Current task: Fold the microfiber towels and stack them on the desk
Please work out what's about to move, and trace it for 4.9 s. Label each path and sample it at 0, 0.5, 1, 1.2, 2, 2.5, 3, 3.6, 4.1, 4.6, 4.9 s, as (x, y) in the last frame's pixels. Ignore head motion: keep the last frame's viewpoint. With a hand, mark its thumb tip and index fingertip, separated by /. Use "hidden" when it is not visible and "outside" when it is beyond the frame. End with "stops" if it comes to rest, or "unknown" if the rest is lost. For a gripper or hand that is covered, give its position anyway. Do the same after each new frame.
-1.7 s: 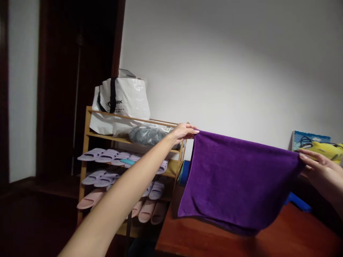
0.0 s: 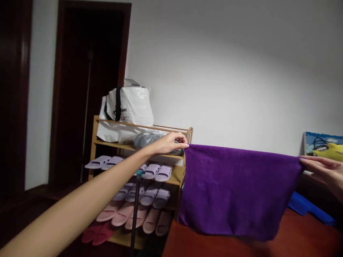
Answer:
purple microfiber towel: (237, 191) (242, 217) (229, 231) (223, 230) (211, 212) (213, 219) (214, 223) (212, 234) (212, 232) (214, 245) (219, 253)
left hand: (189, 147)/(187, 148) (162, 165)/(158, 163) (180, 178)/(176, 184) (188, 177)/(184, 182) (201, 186)/(201, 178) unknown

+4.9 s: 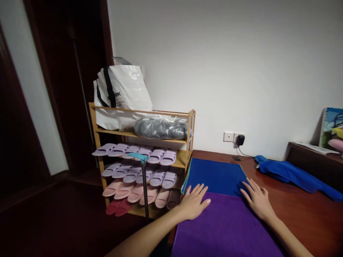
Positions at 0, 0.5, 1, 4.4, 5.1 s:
purple microfiber towel: (224, 227) (225, 222) (226, 217) (228, 181) (220, 191)
left hand: (208, 198)/(207, 187) (191, 196)/(190, 190) (191, 185)/(189, 184) (193, 135)/(192, 137) (204, 155)/(201, 151)
right hand: (242, 192)/(242, 184) (255, 205)/(259, 204) (263, 198)/(264, 203) (269, 144)/(270, 149) (238, 162)/(242, 160)

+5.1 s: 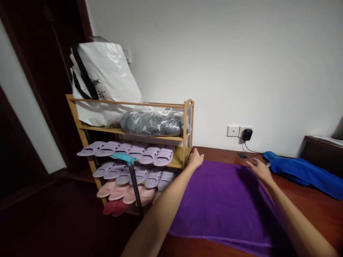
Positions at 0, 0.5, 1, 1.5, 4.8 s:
purple microfiber towel: (225, 200) (224, 200) (230, 209) (235, 215) (220, 171)
blue microfiber towel: (304, 172) (304, 172) (304, 172) (304, 172) (292, 229)
left hand: (205, 156)/(201, 150) (208, 169)/(208, 165) (203, 245)/(212, 215) (211, 254)/(220, 219) (217, 206)/(222, 197)
right hand: (247, 163)/(250, 160) (240, 174)/(242, 169) (258, 248)/(251, 219) unknown

